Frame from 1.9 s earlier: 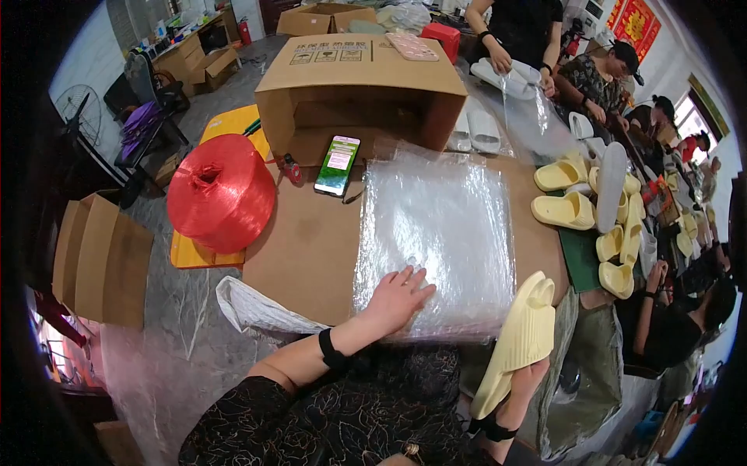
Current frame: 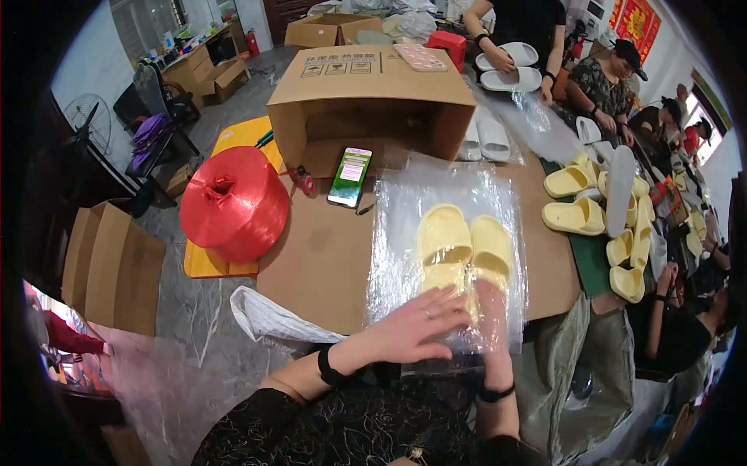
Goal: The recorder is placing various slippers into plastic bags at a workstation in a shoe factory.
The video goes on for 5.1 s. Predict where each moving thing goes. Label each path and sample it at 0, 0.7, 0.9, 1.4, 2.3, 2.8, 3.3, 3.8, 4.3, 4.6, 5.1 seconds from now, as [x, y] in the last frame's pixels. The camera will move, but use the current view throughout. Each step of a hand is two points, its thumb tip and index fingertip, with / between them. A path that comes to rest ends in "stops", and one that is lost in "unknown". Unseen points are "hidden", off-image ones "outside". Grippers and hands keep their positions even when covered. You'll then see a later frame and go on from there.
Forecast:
pair of yellow slippers: [465, 259] [459, 258] [463, 260] [604, 360] hidden hidden hidden hidden hidden hidden hidden
clear plastic bag: [448, 270] [453, 260] [457, 262] [596, 369] hidden hidden hidden hidden hidden hidden hidden
pair of yellow slippers: [573, 200] [573, 200] [573, 200] [573, 200] [573, 200] [572, 187] [555, 220] [468, 276] [453, 273] [487, 265] [538, 328]
left hand: [449, 354]/[470, 317] [422, 304]/[415, 263] [426, 305]/[416, 261] [419, 306]/[410, 264] [421, 307]/[407, 264] [422, 307]/[408, 265] [423, 306]/[410, 264] [421, 304]/[410, 264] [421, 303]/[409, 262] [420, 309]/[416, 265] [430, 325]/[444, 301]
right hand: [458, 307]/[479, 280] [455, 261]/[475, 267] [466, 259]/[477, 266] [608, 366]/[604, 365] [553, 213]/[549, 223] [572, 210]/[572, 207] [618, 282]/[603, 229] [524, 303]/[515, 285] [449, 281]/[468, 269] [489, 260]/[500, 267] [544, 334]/[550, 323]

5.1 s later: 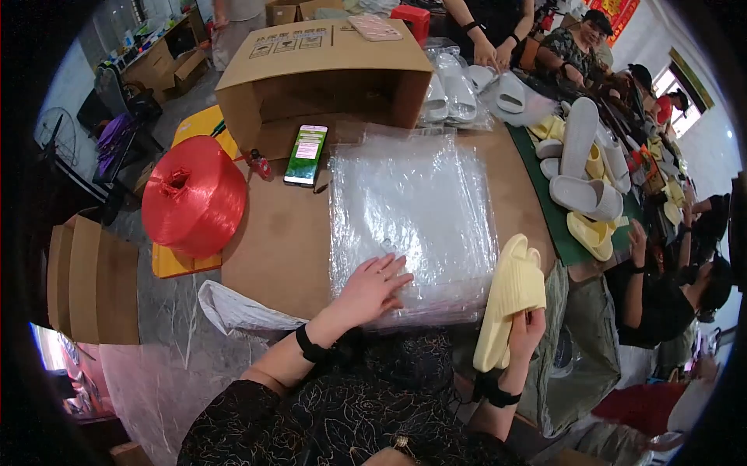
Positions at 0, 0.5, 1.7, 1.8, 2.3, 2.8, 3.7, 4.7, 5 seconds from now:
pair of yellow slippers: [511, 298] [450, 334] [434, 232] [437, 238] [437, 238] [434, 237] hidden hidden hidden
clear plastic bag: [409, 235] [412, 234] [419, 239] [415, 242] [429, 259] [421, 238] hidden hidden hidden
pair of light grey slippers: [582, 172] [582, 172] [582, 172] [582, 172] [582, 172] [582, 172] [582, 172] [601, 165] [598, 163]
left hand: [399, 302]/[411, 277] [403, 277]/[412, 263] [397, 304]/[417, 287] [386, 303]/[407, 285] [388, 293]/[411, 277] [386, 282]/[383, 243] [405, 290]/[389, 249] [387, 294]/[370, 254] [389, 294]/[374, 255]
right hand: [519, 304]/[524, 292] [461, 341]/[466, 319] [416, 279]/[432, 245] [419, 313]/[428, 278] [488, 315]/[489, 309] [430, 233]/[443, 241] [531, 212]/[533, 203] [559, 195]/[571, 197] [582, 201]/[601, 209]

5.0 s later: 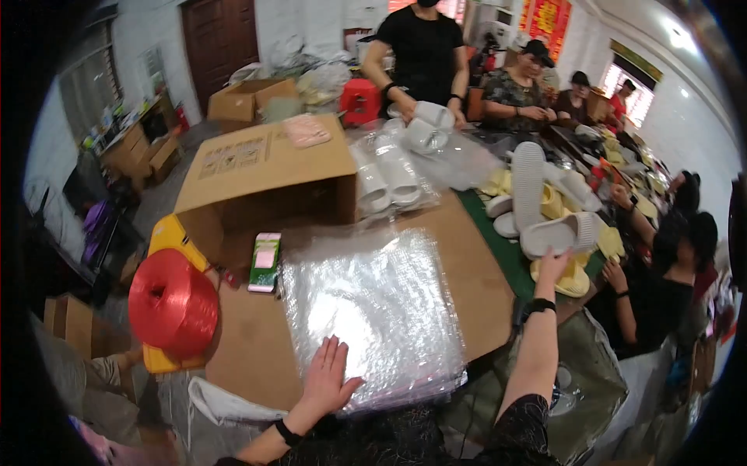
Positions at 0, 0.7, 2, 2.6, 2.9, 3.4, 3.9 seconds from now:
pair of light grey slippers: [546, 214] [544, 232] [364, 338] [468, 373] [417, 423] [406, 428] [380, 433]
left hand: [361, 379]/[342, 346] [368, 375]/[350, 340] [367, 373]/[348, 338] [364, 373]/[364, 346] [378, 371]/[371, 342] [373, 371]/[375, 351] [368, 350]/[376, 339]
right hand: [550, 245]/[571, 245] [601, 272]/[616, 238] [390, 314]/[412, 315] [498, 367]/[495, 357] [461, 412]/[462, 395] [452, 414]/[453, 398] [436, 420]/[436, 403]

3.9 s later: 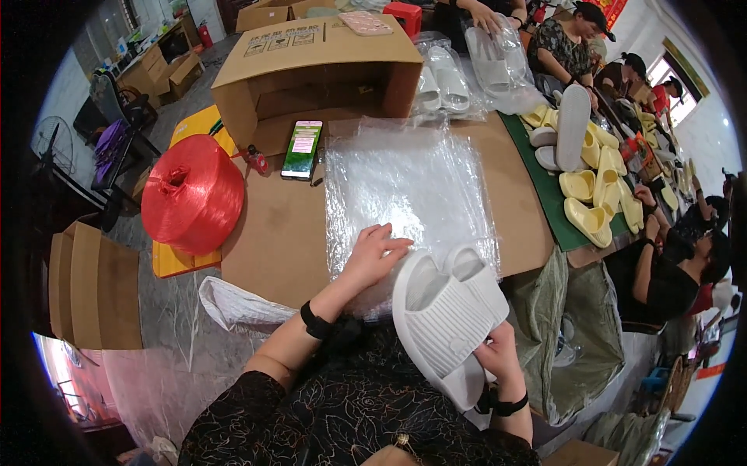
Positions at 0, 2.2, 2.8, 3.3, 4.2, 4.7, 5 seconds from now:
pair of light grey slippers: [451, 320] hidden hidden hidden hidden hidden [511, 323]
left hand: [401, 250]/[409, 240] [409, 257]/[407, 221] [422, 269]/[427, 244] [429, 297]/[434, 276] [443, 267]/[434, 223] [401, 301]/[428, 265] [425, 268]/[433, 252]

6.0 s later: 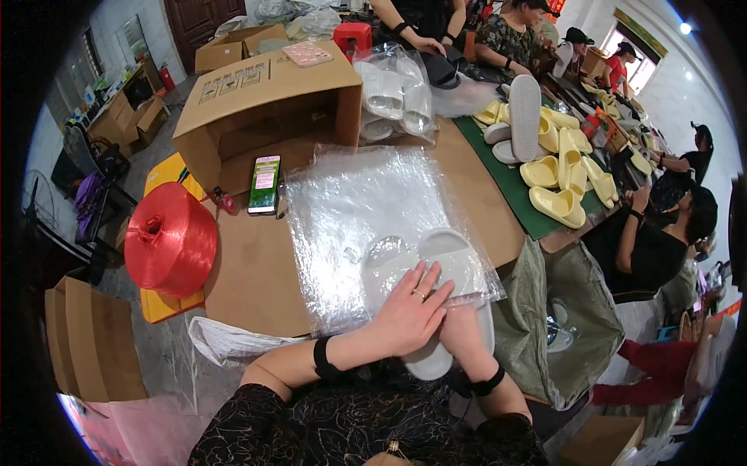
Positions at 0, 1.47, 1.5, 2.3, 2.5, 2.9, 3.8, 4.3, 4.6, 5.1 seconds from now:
pair of light grey slippers: [426, 291] [396, 215] [394, 217] [440, 231] [507, 262] [568, 314] [558, 320] stops
clear plastic bag: [394, 250] [388, 230] [387, 231] [427, 241] [505, 269] [566, 318] [558, 319] stops
pair of yellow slippers: hidden [552, 169] [552, 169] [552, 169] [552, 169] [552, 169] [543, 179] [556, 121] [481, 144] [420, 209]
left hand: [441, 311]/[451, 281] [366, 289]/[347, 250] [366, 289]/[345, 249] [360, 288]/[341, 246] [360, 288]/[340, 246] [358, 290]/[338, 248] [369, 293]/[346, 253] [370, 292]/[344, 254] [373, 286]/[350, 249] [377, 287]/[353, 249]
right hand: [431, 315]/[437, 307] [391, 218]/[409, 222] [392, 216]/[408, 220] [447, 236]/[455, 241] [526, 274]/[526, 279] [571, 321]/[575, 327] [518, 168]/[520, 168] [535, 155]/[544, 150] [524, 192]/[532, 174] [450, 226]/[452, 209]

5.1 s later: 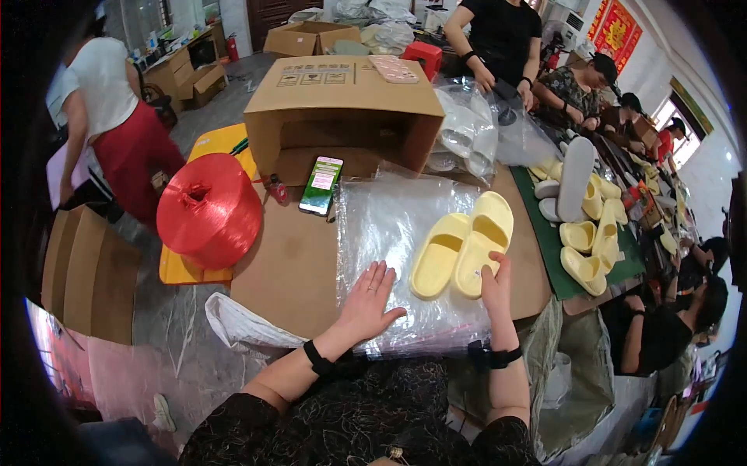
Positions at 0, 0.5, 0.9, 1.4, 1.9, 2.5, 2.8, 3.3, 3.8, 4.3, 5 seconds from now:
pair of yellow slippers: [463, 248] [457, 259] [463, 259] [514, 311] [459, 342] [430, 281] [436, 266] [453, 274] [432, 264] [473, 283] hidden
clear plastic bag: [411, 266] [411, 266] [411, 266] [412, 265] [415, 264] [430, 267] [444, 280] [443, 276] [424, 268] [469, 289] [551, 369]
left hand: [405, 312]/[391, 270] [399, 311]/[386, 270] [400, 318]/[395, 275] [403, 308]/[407, 284] [422, 292]/[424, 266] [421, 336]/[446, 313] [421, 354]/[435, 310] [382, 311]/[376, 270] [382, 314]/[379, 270] [389, 315]/[381, 270] [388, 315]/[378, 270]
right hand: [485, 269]/[490, 254] [480, 285]/[492, 275] [459, 253]/[476, 256] [519, 315]/[520, 313] [465, 355]/[474, 352] [432, 300]/[429, 296] [419, 282]/[432, 262] [469, 300]/[468, 296] [424, 257]/[434, 262] [481, 292]/[486, 287] [534, 374]/[534, 379]

